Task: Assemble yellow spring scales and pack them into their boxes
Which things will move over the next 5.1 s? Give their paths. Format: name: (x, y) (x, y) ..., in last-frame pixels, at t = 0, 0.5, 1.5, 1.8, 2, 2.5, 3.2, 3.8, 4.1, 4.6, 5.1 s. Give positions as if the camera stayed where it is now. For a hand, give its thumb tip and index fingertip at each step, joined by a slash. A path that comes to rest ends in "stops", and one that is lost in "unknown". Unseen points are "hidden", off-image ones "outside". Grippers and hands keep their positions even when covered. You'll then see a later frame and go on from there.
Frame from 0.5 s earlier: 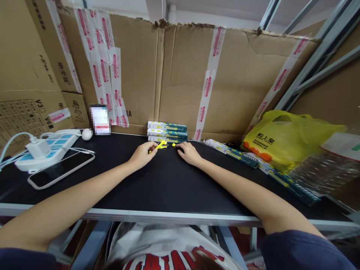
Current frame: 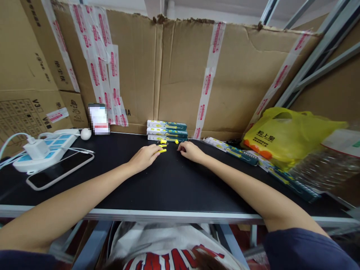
yellow spring scale body: (160, 151) (163, 152) (163, 158) (162, 157) (163, 158) (162, 158) (164, 159) (165, 160) stops
left hand: (160, 153)/(163, 153) (161, 154)/(165, 153) (167, 159)/(166, 163) (164, 159)/(162, 162) (165, 160)/(163, 162) (164, 159)/(165, 161) (166, 161)/(163, 166) (163, 158)/(163, 166) (164, 159)/(164, 165) (164, 160)/(163, 163) (166, 161)/(166, 168)
right hand: (182, 152)/(179, 152) (191, 158)/(191, 158) (170, 160)/(175, 158) (168, 160)/(173, 160) (167, 162)/(174, 163) stops

